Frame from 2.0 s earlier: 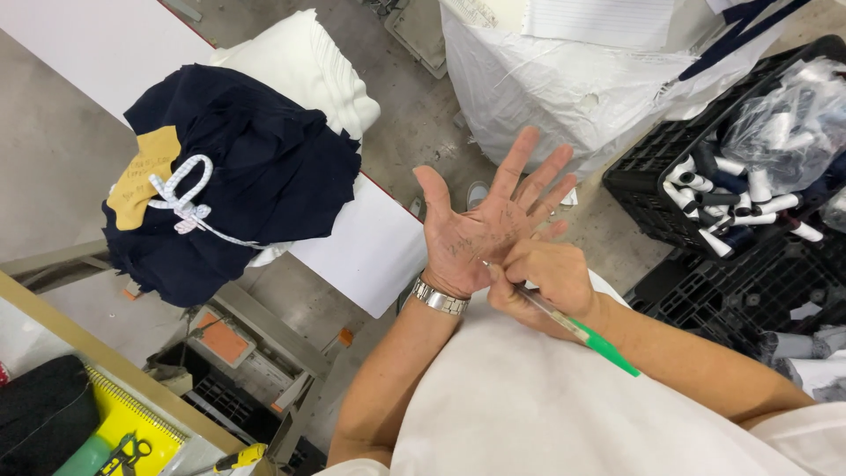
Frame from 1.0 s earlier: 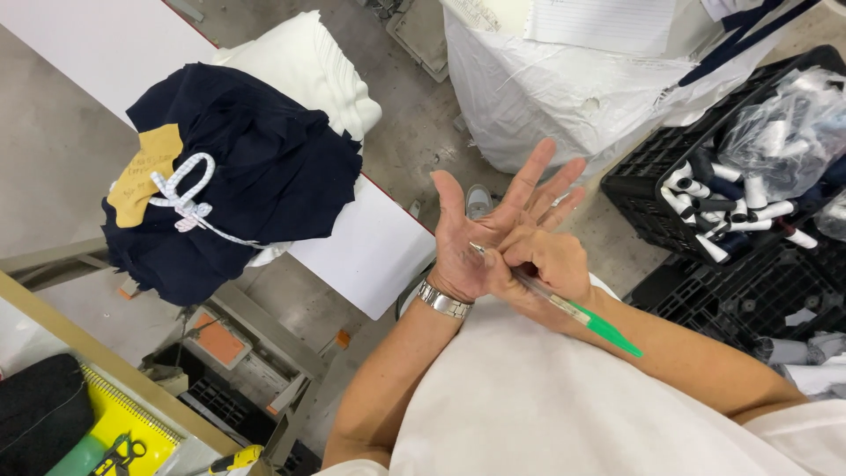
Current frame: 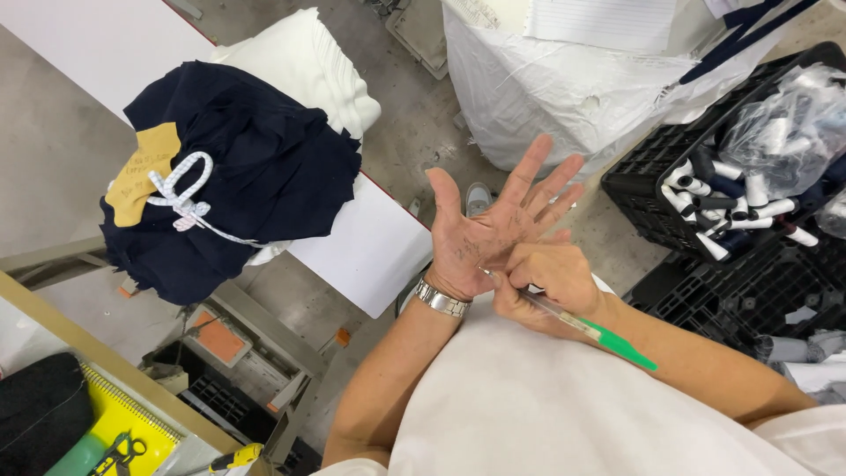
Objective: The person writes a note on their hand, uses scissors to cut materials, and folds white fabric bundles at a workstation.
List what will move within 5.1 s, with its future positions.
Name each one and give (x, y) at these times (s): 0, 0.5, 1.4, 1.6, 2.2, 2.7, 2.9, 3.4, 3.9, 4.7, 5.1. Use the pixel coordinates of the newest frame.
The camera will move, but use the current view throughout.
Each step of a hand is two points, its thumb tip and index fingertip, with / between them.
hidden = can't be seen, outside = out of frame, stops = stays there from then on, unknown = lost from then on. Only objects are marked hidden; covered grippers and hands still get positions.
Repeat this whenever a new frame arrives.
pen with green cap: (570, 319) (570, 320) (566, 317) (564, 316) (574, 317) (651, 239) (637, 168) (633, 93) (634, 1) (501, 108) (442, 155)
sheet of lined paper: (600, 20) (600, 20) (600, 20) (600, 20) (600, 20) (600, 20) (600, 20) (600, 20) (600, 20) (474, 138) (416, 193)
left hand: (429, 174)/(547, 140) (428, 173)/(543, 141) (430, 166)/(545, 136) (430, 168)/(545, 136) (433, 170)/(545, 139) (439, 146)/(540, 122) (487, 140)/(518, 153) (506, 102)/(525, 113) (536, 15)/outside (550, 71)/(536, 60) (403, 260)/(405, 241)
right hand: (496, 272)/(522, 287) (494, 273)/(520, 291) (490, 273)/(518, 287) (489, 269)/(515, 286) (496, 274)/(525, 290) (598, 203)/(578, 215) (594, 179)/(587, 169) (625, 103)/(610, 96) (614, 6)/(617, 19) (572, 108)/(557, 89) (440, 199)/(454, 202)

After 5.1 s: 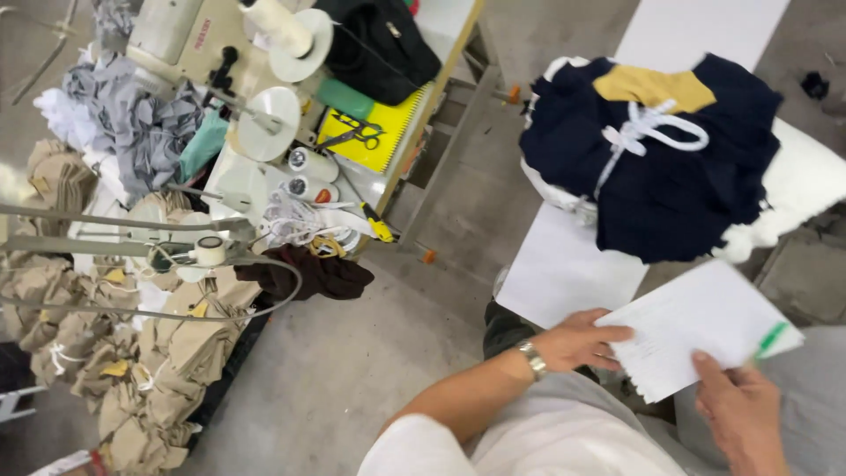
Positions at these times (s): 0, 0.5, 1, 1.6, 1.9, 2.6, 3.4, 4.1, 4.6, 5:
pen with green cap: (761, 350) (520, 178) hidden hidden hidden (364, 154) (361, 139) (358, 124) (353, 143) (344, 130)
sheet of lined paper: (697, 328) (439, 215) (355, 191) (375, 193) (375, 188) (369, 186) (372, 154) (356, 128) stops
left hand: (630, 333)/(633, 325) (424, 223)/(424, 221) (341, 202)/(320, 187) (361, 202)/(355, 189) (361, 199)/(355, 187) (352, 197)/(347, 191) (359, 160)/(350, 158) (368, 179)/(359, 171) (411, 270)/(409, 256) (414, 282)/(414, 269)
right hand: (700, 354)/(702, 370) (501, 199)/(508, 189) (375, 163)/(364, 139) (373, 142)/(371, 129) (384, 128)/(384, 118) (391, 149)/(383, 141) (348, 101)/(354, 108) (371, 144)/(371, 137) (377, 167)/(365, 150) (373, 151)/(357, 139)

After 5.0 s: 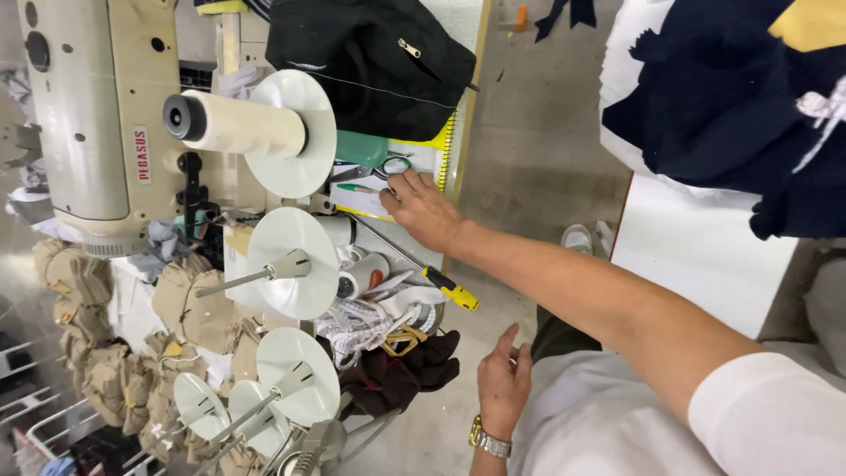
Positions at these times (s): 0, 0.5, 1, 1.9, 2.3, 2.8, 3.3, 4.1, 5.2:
white fabric tie strip: (827, 112) (827, 112) (827, 112) (819, 107) (836, 113) (817, 104) outside outside outside
left hand: (525, 348)/(515, 325) (491, 265)/(491, 246) (792, 138)/(810, 114) (806, 82)/(828, 70) (819, 85)/(839, 77) (796, 114)/(834, 88) (790, 107)/outside (790, 149)/(758, 159) (790, 148)/(783, 143)
right hand: (413, 202)/(389, 196) (694, 302)/(687, 285) outside/(815, 462) (844, 65)/(842, 73) outside outside/(832, 102) outside (843, 108)/outside outside

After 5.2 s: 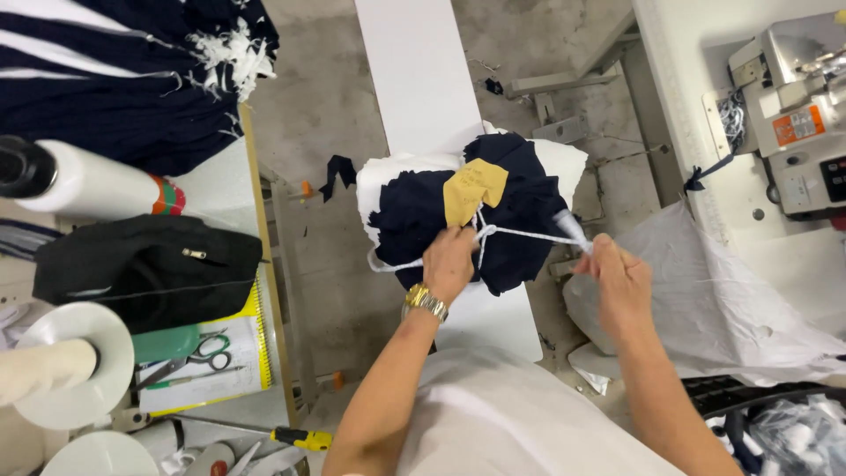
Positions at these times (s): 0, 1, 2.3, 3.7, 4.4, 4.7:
navy fabric bundle with yellow tag: (469, 216) (469, 216) (531, 287) (816, 301) (829, 303) outside
white fabric tie strip: (496, 231) (556, 282) (539, 213) stops
left hand: (476, 247)/(473, 245) (463, 255)/(463, 184) (526, 328)/(514, 290) (685, 306)/(703, 278) (671, 310)/(679, 302) (790, 339)/(843, 295)
right hand: (600, 242)/(595, 284) (672, 210)/(671, 228) (553, 332)/(554, 330) (830, 353)/(816, 329) (816, 356)/(797, 353) outside

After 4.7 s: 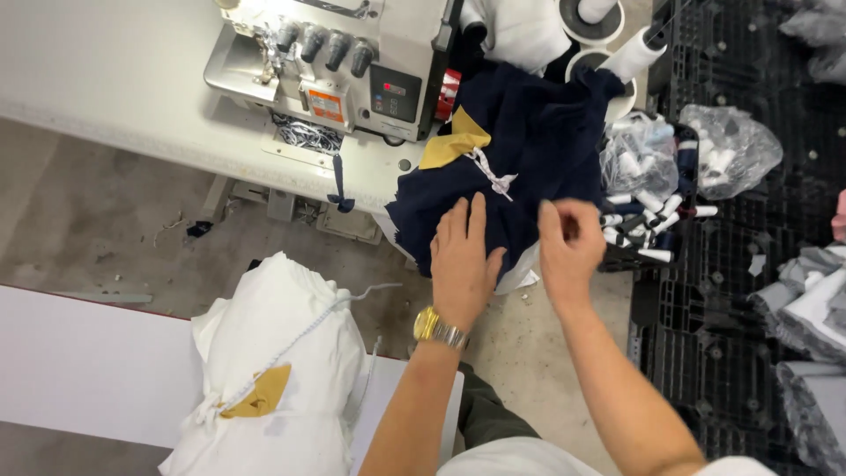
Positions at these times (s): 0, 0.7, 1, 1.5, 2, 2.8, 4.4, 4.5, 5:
left hand: (499, 253)/(476, 196) (521, 228)/(500, 210) (494, 198)/(474, 175) (500, 188)/(487, 156) (497, 179)/(492, 156) (483, 183)/(484, 164) (394, 449)/(400, 437) outside outside
right hand: (546, 203)/(551, 209) (551, 147)/(547, 172) (502, 157)/(513, 159) (504, 134)/(507, 142) (558, 134)/(577, 132) (491, 215)/(507, 234) (444, 323)/(426, 308) (421, 366)/(397, 356) (395, 404)/(377, 393)

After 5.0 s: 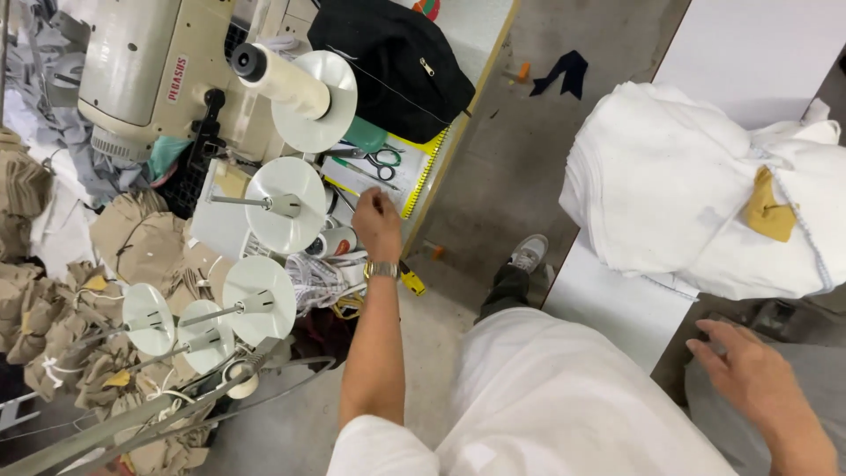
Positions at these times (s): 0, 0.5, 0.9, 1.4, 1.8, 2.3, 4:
green-handled scissors: (368, 156) (368, 156) (368, 156) (368, 156) (368, 156) (373, 159) (710, 305)
yellow-handled screwdriver: (398, 264) (398, 264) (390, 255) (396, 240) (402, 228) (402, 228) hidden
left hand: (383, 195)/(381, 189) (379, 200)/(375, 202) (387, 236)/(353, 228) (382, 222)/(377, 226) (357, 198)/(350, 189) (357, 180)/(361, 155) (646, 313)/(645, 314)
right hand: (697, 351)/(703, 327) (690, 374)/(696, 359) (687, 366)/(691, 356) (678, 371)/(681, 360) (684, 374)/(687, 368) (673, 370)/(676, 361) (692, 331)/(656, 318)

